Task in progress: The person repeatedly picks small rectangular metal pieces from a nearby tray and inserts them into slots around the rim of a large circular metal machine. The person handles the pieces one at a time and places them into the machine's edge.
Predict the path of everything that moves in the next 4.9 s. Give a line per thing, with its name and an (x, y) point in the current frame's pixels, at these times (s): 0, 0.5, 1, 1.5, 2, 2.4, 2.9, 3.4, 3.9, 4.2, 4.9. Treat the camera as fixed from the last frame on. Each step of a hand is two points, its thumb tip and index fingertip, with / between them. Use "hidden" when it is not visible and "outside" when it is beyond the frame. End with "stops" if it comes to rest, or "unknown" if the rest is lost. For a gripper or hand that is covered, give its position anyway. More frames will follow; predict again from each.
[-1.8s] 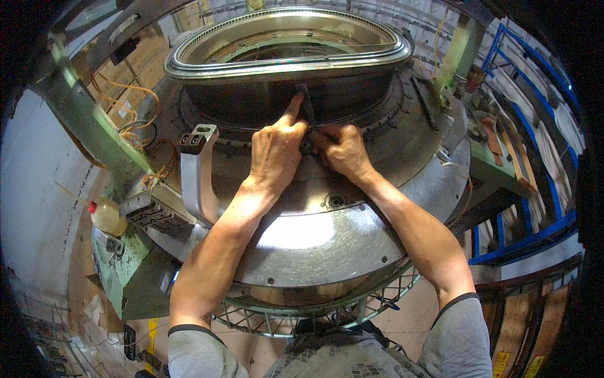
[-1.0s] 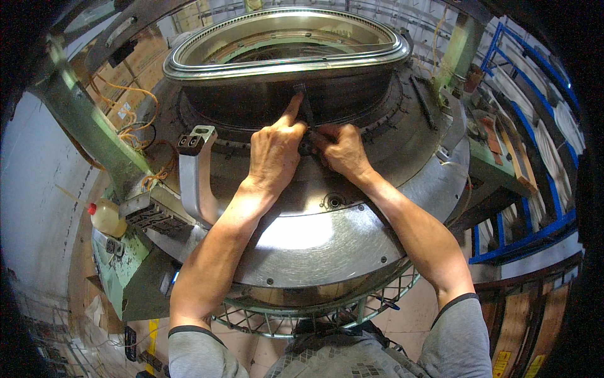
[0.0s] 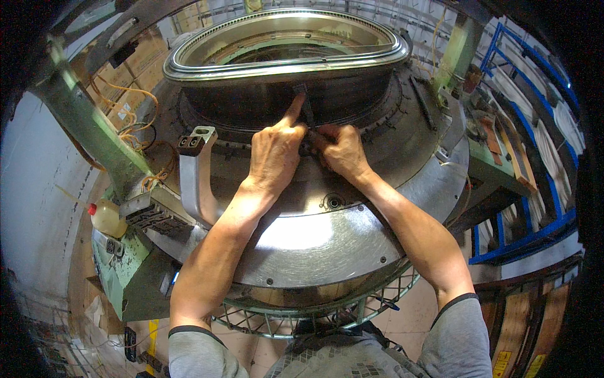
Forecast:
bundle of thin metal needles: hidden hidden hidden hidden hidden hidden hidden (284, 108) (275, 103) (275, 103) (299, 120)
left hand: (286, 143)/(294, 136) (286, 140)/(294, 136) (286, 135)/(291, 133) (278, 137)/(281, 137) (274, 123)/(293, 93) (270, 126)/(296, 92) (271, 129)/(280, 126) (268, 124)/(277, 106) (287, 114)/(282, 104) (288, 116)/(285, 109) (302, 127)/(300, 121)
right hand: (312, 138)/(312, 139) (312, 136)/(311, 138) (311, 141)/(315, 140) (310, 150)/(315, 152) (297, 112)/(312, 116) (298, 108)/(320, 109) (297, 101)/(311, 106) (299, 108)/(287, 104) (314, 106)/(332, 105) (318, 129)/(321, 124) (312, 154)/(313, 160)

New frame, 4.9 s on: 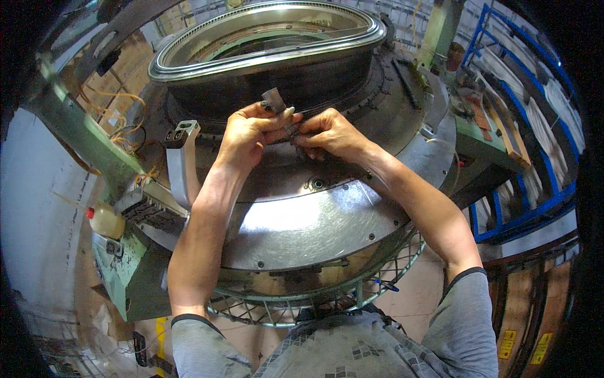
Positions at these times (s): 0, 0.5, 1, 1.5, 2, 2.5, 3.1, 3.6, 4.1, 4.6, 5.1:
left hand: (282, 114)/(280, 109) (274, 107)/(280, 105) (272, 119)/(279, 115) (273, 120)/(281, 116) stops
right hand: (295, 140)/(297, 145) (307, 122)/(306, 129) (305, 125)/(303, 126) stops

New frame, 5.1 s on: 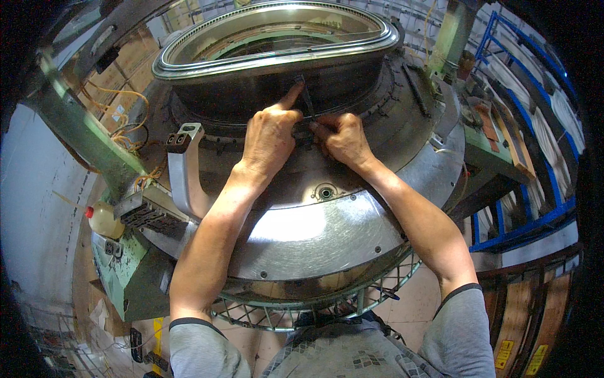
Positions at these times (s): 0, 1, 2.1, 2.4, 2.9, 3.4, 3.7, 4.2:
left hand: (283, 127)/(293, 122) (282, 127)/(293, 121) (284, 126)/(295, 123) (283, 121)/(292, 120) (274, 125)/(279, 124) (278, 113)/(285, 94) (276, 114)/(291, 75) (273, 116)/(282, 106)
right hand: (313, 127)/(312, 126) (313, 125)/(314, 124) (314, 124)/(315, 126) (313, 126)/(315, 124) (313, 137)/(320, 139) (300, 103)/(304, 105) (302, 99)/(316, 98) (299, 99)/(318, 99)

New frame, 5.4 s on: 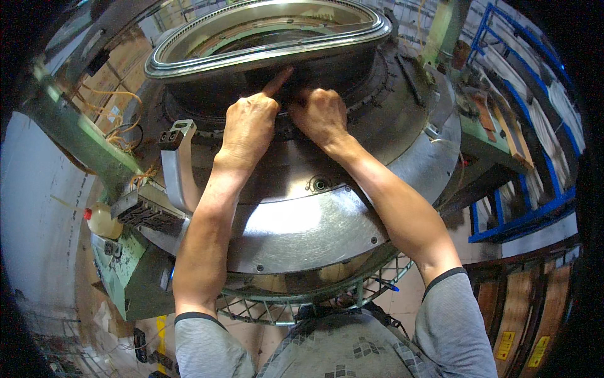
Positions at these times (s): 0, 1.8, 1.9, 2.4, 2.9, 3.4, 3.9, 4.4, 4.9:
left hand: (265, 110)/(284, 88) (298, 99)/(297, 93) (299, 99)/(298, 93) (296, 106)/(300, 103) (295, 103)/(292, 95) (303, 106)/(301, 97) (286, 111)/(293, 107) (284, 116)/(290, 113) (284, 116)/(289, 115)
right hand: (294, 104)/(299, 105) (305, 127)/(304, 126) (305, 126)/(306, 127) (308, 135)/(307, 140) (316, 116)/(316, 123) (316, 119)/(313, 119) stops

